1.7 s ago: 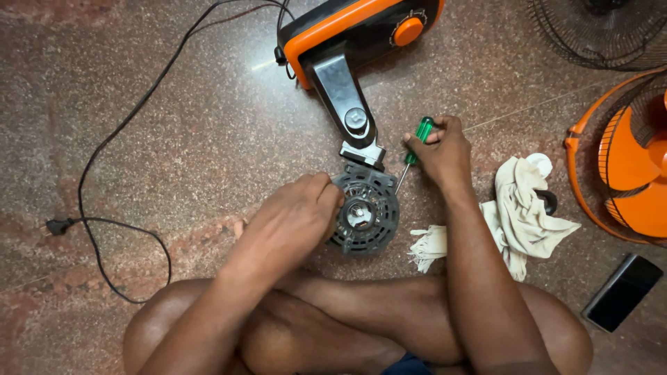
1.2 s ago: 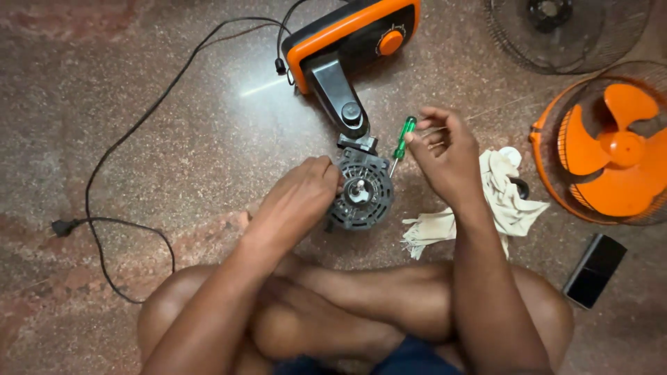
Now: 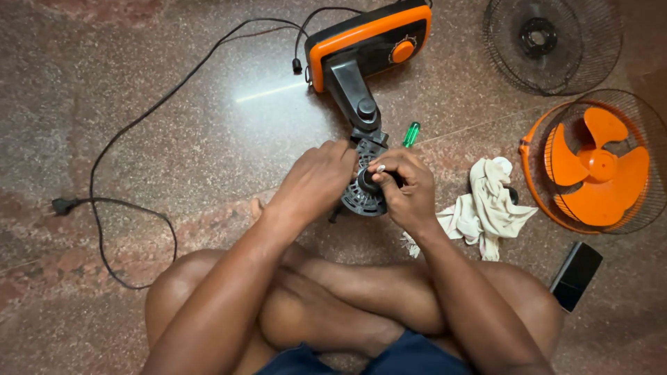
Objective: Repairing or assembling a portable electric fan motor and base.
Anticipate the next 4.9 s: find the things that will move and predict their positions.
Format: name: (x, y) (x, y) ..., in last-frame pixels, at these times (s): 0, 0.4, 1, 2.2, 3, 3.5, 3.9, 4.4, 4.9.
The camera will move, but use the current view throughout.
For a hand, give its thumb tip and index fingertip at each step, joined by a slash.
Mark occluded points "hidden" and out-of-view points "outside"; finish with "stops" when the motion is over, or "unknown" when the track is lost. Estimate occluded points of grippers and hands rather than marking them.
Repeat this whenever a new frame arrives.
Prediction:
orange and black fan base with motor: (352, 90) (357, 87) (359, 87) (361, 72) (355, 71) (351, 81) (349, 84) stops
left hand: (343, 171)/(346, 165) (345, 172)/(349, 163) (359, 225)/(359, 147) (388, 189)/(381, 150) (386, 185)/(391, 169) (380, 177)/(388, 138) (384, 181)/(381, 126) (383, 185)/(378, 123) (382, 187)/(375, 123)
right hand: (375, 173)/(377, 171) (377, 171)/(378, 169) (388, 175)/(387, 172) (385, 170)/(389, 165) (397, 169)/(403, 146) (383, 187)/(384, 175) (376, 173)/(377, 164) (371, 168)/(372, 163) (369, 170)/(373, 167)

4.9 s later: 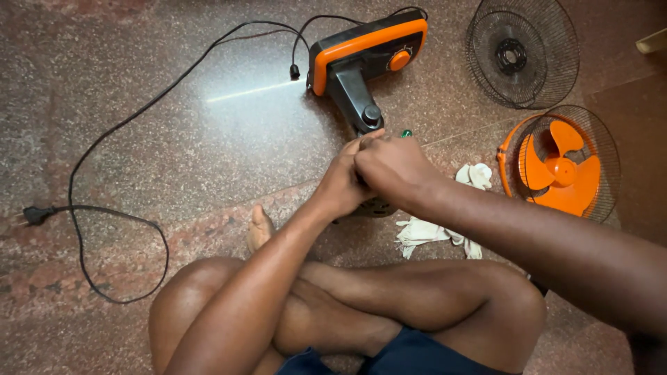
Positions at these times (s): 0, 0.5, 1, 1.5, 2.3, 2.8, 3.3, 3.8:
left hand: (387, 189)/(381, 130) (387, 189)/(384, 177) (381, 184)/(386, 181) (387, 185)/(389, 183) (385, 172)/(395, 163) (358, 185)/(359, 160) (351, 175)/(353, 171) (343, 174)/(351, 161)
right hand: (375, 173)/(379, 171) (388, 173)/(393, 161) (422, 181)/(419, 181) (410, 183)/(404, 181) (416, 178)/(410, 176) (415, 183)/(409, 180) stops

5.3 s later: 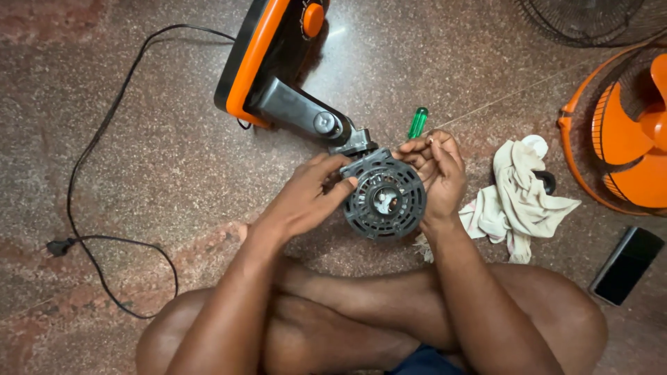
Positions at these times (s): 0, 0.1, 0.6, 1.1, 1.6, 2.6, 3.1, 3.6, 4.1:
small metal screw: (430, 139) (431, 138) (447, 145) hidden hidden hidden hidden hidden hidden
left hand: (354, 181)/(352, 168) (354, 175)/(348, 162) (353, 171)/(349, 165) (351, 170)/(349, 163) (352, 171)/(354, 159) (361, 187)/(354, 158) (364, 184)/(355, 157) (363, 183)/(361, 158) (360, 200)/(348, 161)
right hand: (439, 140)/(431, 141) (439, 140)/(431, 142) (457, 143)/(459, 140) (373, 208)/(380, 175) (372, 200)/(373, 189) (390, 189)/(385, 189) (397, 192)/(386, 188) (395, 185)/(391, 183) (390, 185)/(390, 182)

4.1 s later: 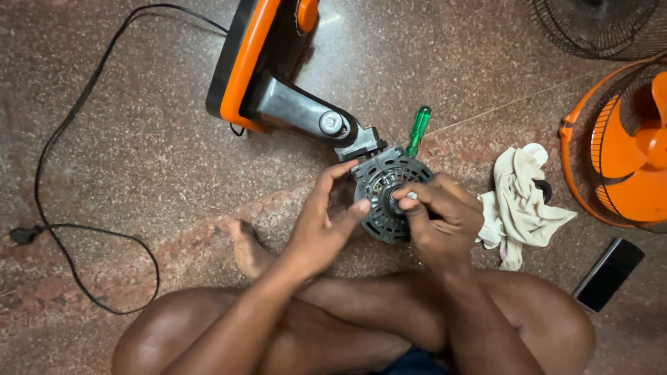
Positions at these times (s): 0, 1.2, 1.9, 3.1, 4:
orange and black fan base with motor: (294, 107) (290, 115) (293, 115) (269, 132) (262, 143)
left hand: (368, 205)/(357, 163) (377, 223)/(360, 164) (381, 227)/(373, 170) (383, 236)/(393, 163) (394, 220)/(389, 167)
right hand: (403, 191)/(403, 188) (407, 190)/(407, 186) (416, 187)/(415, 183) (398, 198)/(396, 196) (399, 188)/(393, 184)

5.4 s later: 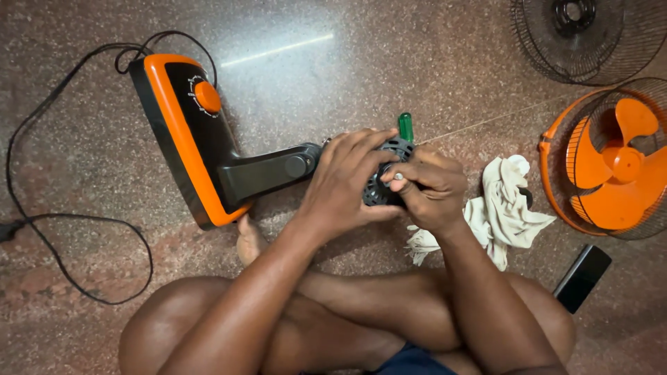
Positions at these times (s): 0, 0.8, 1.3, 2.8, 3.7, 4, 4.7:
orange and black fan base with motor: (263, 173) (263, 172) (263, 172) (258, 174) (259, 178) (262, 175) (284, 163)
small metal screw: hidden hidden hidden hidden hidden (440, 178) (420, 198)
left hand: (395, 212)/(390, 156) (387, 175)/(394, 169) (391, 175)/(399, 163) (391, 174)/(395, 174) (392, 177)/(396, 177) (390, 178)/(396, 178) (393, 172)/(395, 178)
right hand: (388, 178)/(390, 175) (388, 176)/(389, 170) (386, 177)/(388, 169) (460, 192)/(453, 177) (433, 214)/(429, 199) (446, 176)/(443, 170) (424, 199)/(423, 198)

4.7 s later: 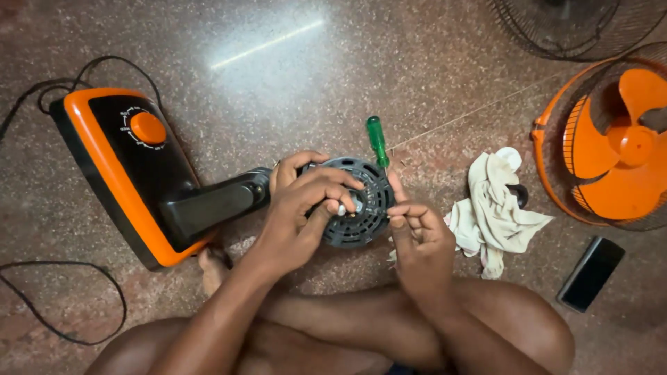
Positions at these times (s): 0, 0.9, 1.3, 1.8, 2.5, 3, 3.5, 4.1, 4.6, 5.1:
green-handled screwdriver: (381, 156) (381, 156) (381, 156) (381, 156) (381, 156) (381, 156) (384, 155) (408, 140) (579, 127) (446, 188)
orange and black fan base with motor: (216, 205) (220, 197) (222, 194) (223, 192) (220, 197) (220, 196) (217, 195) (212, 196) (214, 195) (219, 198)
small metal screw: (390, 216) (398, 236) (403, 233) (426, 210) hidden hidden hidden hidden hidden hidden
right hand: (394, 217)/(394, 215) (400, 231)/(403, 235) (405, 230)/(408, 231) (423, 214)/(426, 208) (409, 171)/(414, 170) (406, 170)/(417, 166) (386, 172)/(393, 154) (413, 149)/(420, 136) (620, 132)/(570, 120) (443, 180)/(444, 150)

